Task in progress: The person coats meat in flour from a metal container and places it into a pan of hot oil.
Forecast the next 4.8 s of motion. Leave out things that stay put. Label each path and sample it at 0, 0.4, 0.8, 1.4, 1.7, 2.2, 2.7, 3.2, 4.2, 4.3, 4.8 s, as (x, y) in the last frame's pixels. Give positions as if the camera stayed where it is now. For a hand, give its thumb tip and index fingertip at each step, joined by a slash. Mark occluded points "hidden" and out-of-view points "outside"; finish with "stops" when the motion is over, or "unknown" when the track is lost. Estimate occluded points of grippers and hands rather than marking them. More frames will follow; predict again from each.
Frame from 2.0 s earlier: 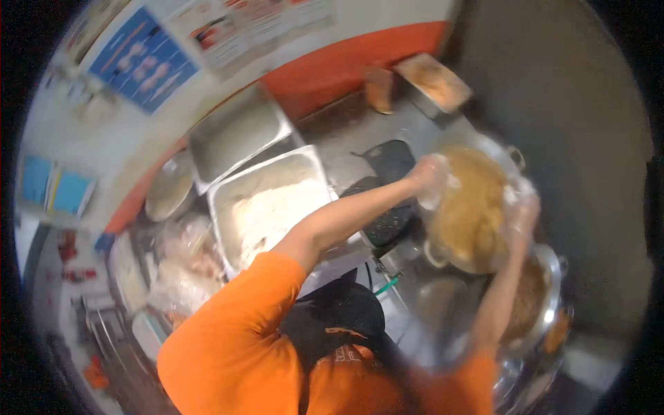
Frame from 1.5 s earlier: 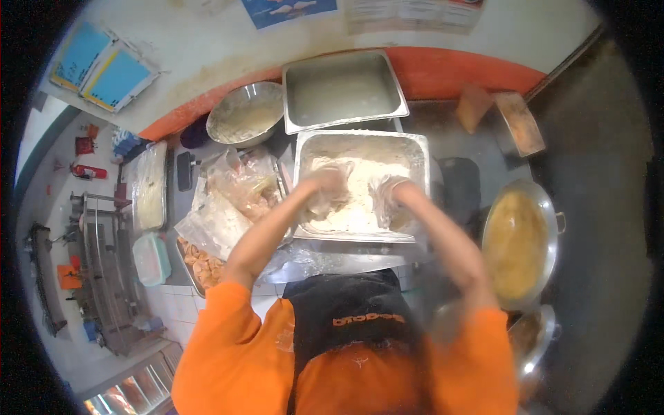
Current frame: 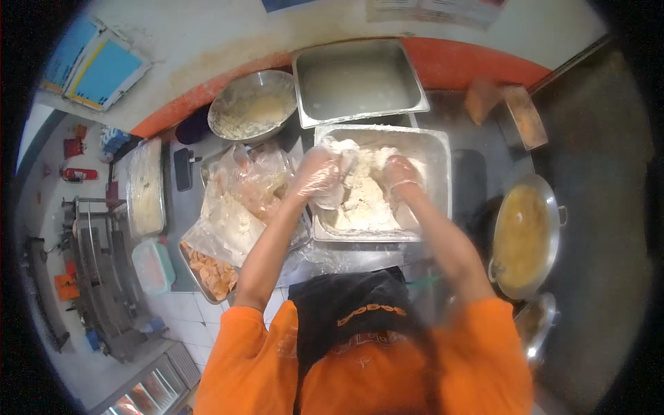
floured chicken piece: (340, 150) (341, 152) (351, 199) (330, 198) (327, 198) (320, 196) (323, 177) (335, 206) (351, 169) (368, 169) (346, 176)
left hand: (342, 157)/(332, 168) (345, 167)/(340, 172) (354, 212)/(350, 212) (328, 210)/(320, 212) (323, 209)/(315, 214) (317, 213)/(314, 211) (318, 198)/(326, 186) (330, 229)/(326, 231) (356, 177)/(361, 165) (366, 180)/(363, 176) (353, 177)/(351, 175)
right hand: (388, 169)/(391, 169) (397, 187)/(398, 184) (373, 168)/(372, 164) (355, 184)/(359, 178) (358, 179)/(359, 178) (387, 189)/(392, 184) (385, 175)/(387, 170) (383, 194)/(384, 190) (416, 190)/(419, 183) (410, 207)/(414, 196) (403, 174)/(403, 179)

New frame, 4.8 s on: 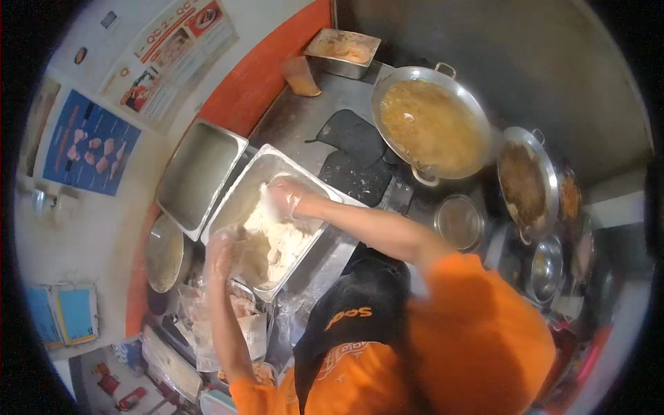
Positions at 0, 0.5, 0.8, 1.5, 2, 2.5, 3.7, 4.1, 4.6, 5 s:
floured chicken piece: (242, 244) (248, 155) (376, 79) (415, 104) hidden hidden hidden hidden hidden hidden
floured chicken piece: (272, 197) (378, 122) (431, 141) hidden hidden hidden hidden hidden hidden hidden
floured chicken piece: hidden hidden hidden hidden hidden (263, 244) (224, 242) (211, 255) (230, 273) (220, 282)
left hand: (245, 240)/(245, 239) (255, 165)/(255, 154) (379, 75)/(380, 69) (409, 104)/(408, 104) (262, 249)/(264, 246) (268, 262)/(260, 259) (231, 258)/(228, 260) (224, 272)/(220, 273) (240, 284)/(233, 272) (229, 295)/(228, 295)
right hand: (275, 200)/(280, 203) (387, 121)/(377, 118) (431, 143)/(429, 138) (429, 163)/(422, 153) (295, 246)/(294, 232) (287, 205)/(277, 201) (290, 206)/(293, 203) (275, 227)/(275, 219) (299, 225)/(300, 221) (271, 240)/(274, 233)

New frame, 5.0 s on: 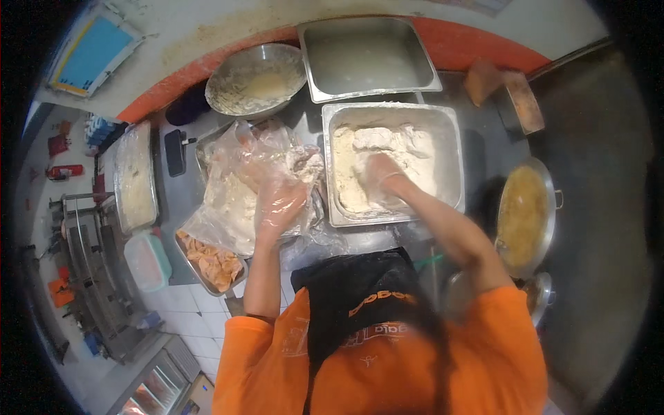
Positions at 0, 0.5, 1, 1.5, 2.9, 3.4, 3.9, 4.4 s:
floured chicken piece: (304, 164) (297, 166) (297, 170) (350, 173) (529, 226) hidden hidden hidden
floured chicken piece: (373, 139) (373, 139) (373, 139) (381, 134) (543, 214) hidden hidden hidden
floured chicken piece: hidden (397, 166) (397, 166) hidden hidden hidden (380, 169) (355, 123)
floured chicken piece: (417, 141) (417, 141) (417, 141) (417, 141) (417, 141) (417, 141) (412, 137) (385, 155)
left hand: (303, 185)/(298, 182) (298, 182)/(295, 167) (295, 192)/(292, 182) (349, 179)/(347, 177) (527, 227)/(523, 219) (515, 202)/(516, 199) (378, 178)/(380, 170) (344, 146)/(339, 144)
right hand: (367, 170)/(372, 167) (353, 195)/(355, 193) (361, 193)/(367, 190) (375, 152)/(375, 152) (547, 220)/(548, 217) (555, 195)/(557, 191) (413, 155)/(415, 151) (375, 180)/(388, 178)

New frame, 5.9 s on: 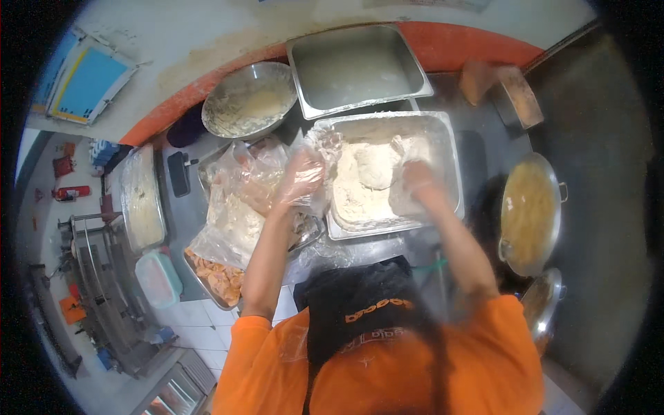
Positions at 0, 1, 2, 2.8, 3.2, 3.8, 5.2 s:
floured chicken piece: (325, 143) (353, 148) (514, 172) (528, 195) hidden hidden hidden
floured chicken piece: (376, 166) (399, 150) (546, 217) hidden hidden hidden hidden
left hand: (325, 166)/(323, 167) (353, 162)/(352, 162) (509, 189)/(510, 175) (530, 204)/(530, 197) (372, 173)/(374, 161) (347, 194)/(344, 176) (358, 155)/(355, 150)
right hand: (405, 181)/(408, 178) (387, 170)/(388, 169) (551, 220)/(552, 210) (580, 240)/(581, 234) (436, 182)/(433, 173) (361, 204)/(359, 195) (424, 158)/(428, 147)

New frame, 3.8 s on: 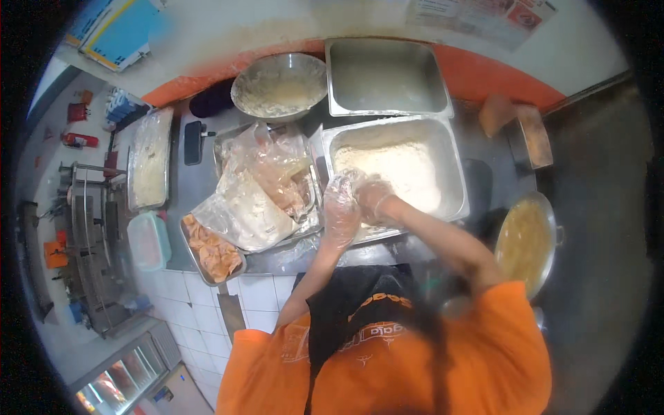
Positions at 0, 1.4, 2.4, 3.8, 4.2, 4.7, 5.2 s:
small floured meat scrap: hidden (445, 170) (535, 249) hidden hidden hidden hidden
left hand: (353, 193)/(354, 175) (368, 161)/(366, 156) (354, 200)/(353, 193) (388, 219)/(380, 205) (391, 216)/(391, 188) (399, 220)/(402, 188) (376, 220)/(382, 192)
right hand: (364, 208)/(363, 199) (432, 173)/(438, 164) (539, 253)/(540, 257) (405, 162)/(405, 155) (408, 164)/(408, 157) (401, 151)/(402, 143) (395, 150)/(393, 144)

